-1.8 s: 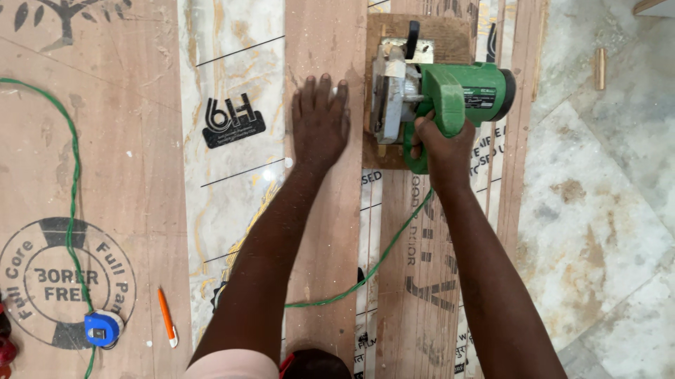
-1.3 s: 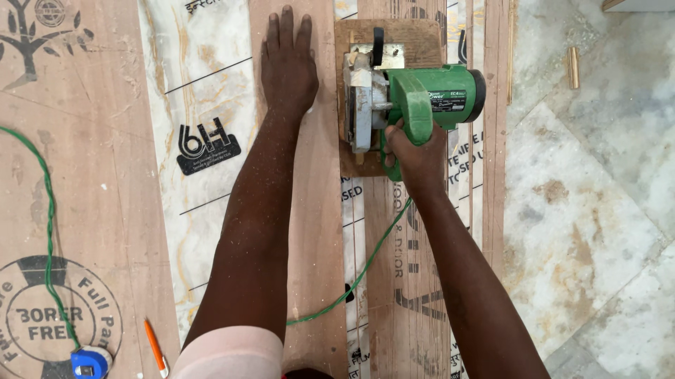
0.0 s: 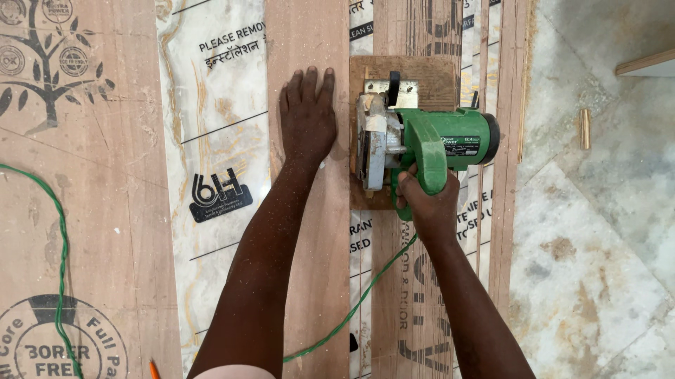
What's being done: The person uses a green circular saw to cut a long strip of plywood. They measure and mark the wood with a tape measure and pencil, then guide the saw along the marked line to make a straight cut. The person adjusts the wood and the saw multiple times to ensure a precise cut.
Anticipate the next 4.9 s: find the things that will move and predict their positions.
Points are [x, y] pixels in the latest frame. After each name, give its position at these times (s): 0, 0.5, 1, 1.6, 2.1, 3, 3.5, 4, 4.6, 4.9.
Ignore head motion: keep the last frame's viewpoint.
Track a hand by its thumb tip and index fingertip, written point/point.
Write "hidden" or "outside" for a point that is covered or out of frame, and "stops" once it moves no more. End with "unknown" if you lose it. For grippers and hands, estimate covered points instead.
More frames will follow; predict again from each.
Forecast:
green circular saw: [416, 137] [417, 120] [418, 107] [417, 91] [418, 79] [416, 48] [418, 31] [415, 11] outside outside
left hand: [324, 103]/[327, 69] [326, 53]/[328, 34] [329, 51]/[325, 15] [326, 25]/[332, 8] [328, 20]/outside [336, 13]/outside [335, 17]/outside [333, 16]/outside [334, 14]/outside [335, 10]/outside
right hand: [402, 175]/[406, 177] [401, 166]/[408, 165] [402, 155]/[408, 154] [402, 143]/[408, 141] [403, 128]/[409, 126] [405, 95]/[409, 96] [406, 77]/[411, 76] [405, 60]/[410, 60] [404, 42]/[410, 42] [404, 35]/[410, 34]

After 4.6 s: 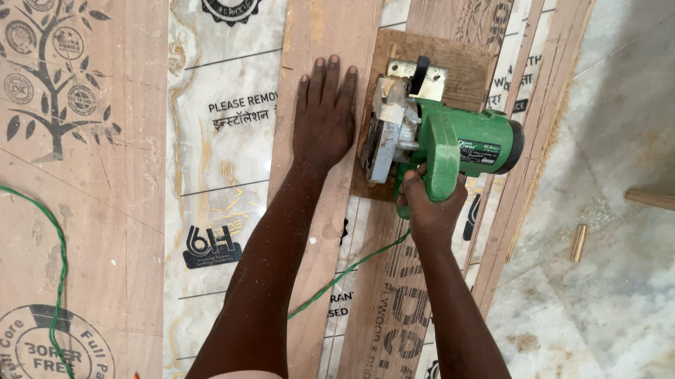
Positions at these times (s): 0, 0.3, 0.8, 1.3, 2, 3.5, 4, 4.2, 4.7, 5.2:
green circular saw: [431, 124] [434, 116] [433, 106] [444, 97] [434, 82] [452, 54] [454, 39] [455, 34] [461, 17] outside
left hand: [349, 105]/[350, 66] [350, 104]/[351, 66] [349, 104]/[351, 66] [350, 102]/[354, 62] [347, 102]/[347, 60] [350, 96]/[351, 57] [334, 12]/outside outside outside outside
right hand: [409, 174]/[416, 172] [411, 166]/[417, 165] [411, 157]/[418, 156] [412, 148]/[418, 149] [414, 138]/[418, 139] [421, 101]/[425, 106] [425, 88]/[429, 93] [426, 82]/[430, 86] [429, 64]/[435, 70] [434, 47]/[440, 53]

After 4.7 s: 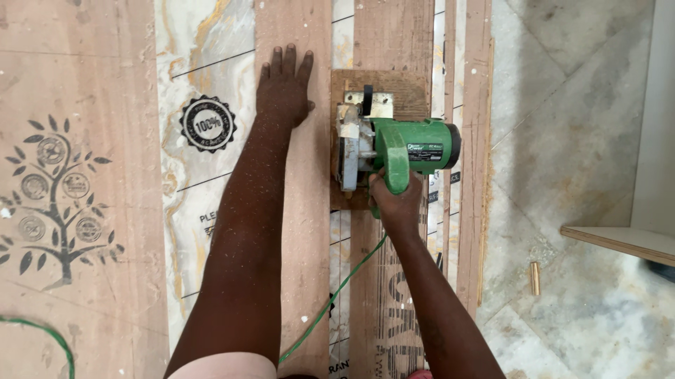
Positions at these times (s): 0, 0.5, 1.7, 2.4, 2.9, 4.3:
green circular saw: [387, 141] [387, 128] [391, 99] [390, 86] [388, 75] [391, 42]
left hand: [312, 103]/[307, 49] [318, 92]/[312, 34] [317, 94]/[314, 32] [319, 94]/[314, 32] [318, 93]/[314, 31] [313, 91]/[313, 1]
right hand: [371, 176]/[377, 178] [372, 163]/[378, 166] [374, 131]/[378, 136] [375, 116]/[378, 120] [376, 104]/[379, 109] [378, 72]/[379, 78]

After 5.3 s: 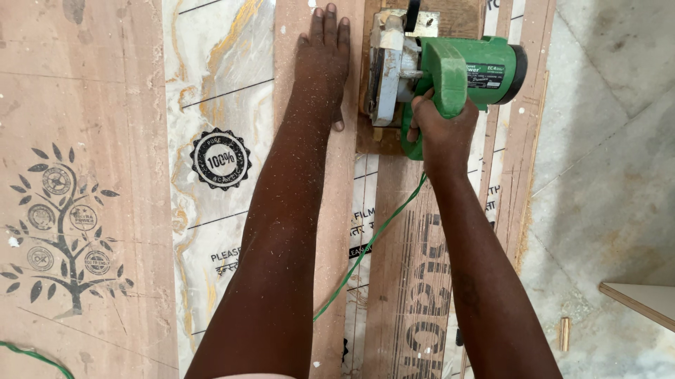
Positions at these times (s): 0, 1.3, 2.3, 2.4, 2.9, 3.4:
green circular saw: [435, 69] [438, 21] outside outside outside outside
right hand: [418, 100]/[419, 107] [421, 56]/[422, 63] [420, 35]/[425, 37] [420, 32]/[425, 34] [417, 26]/[422, 27] [422, 5]/[426, 9]

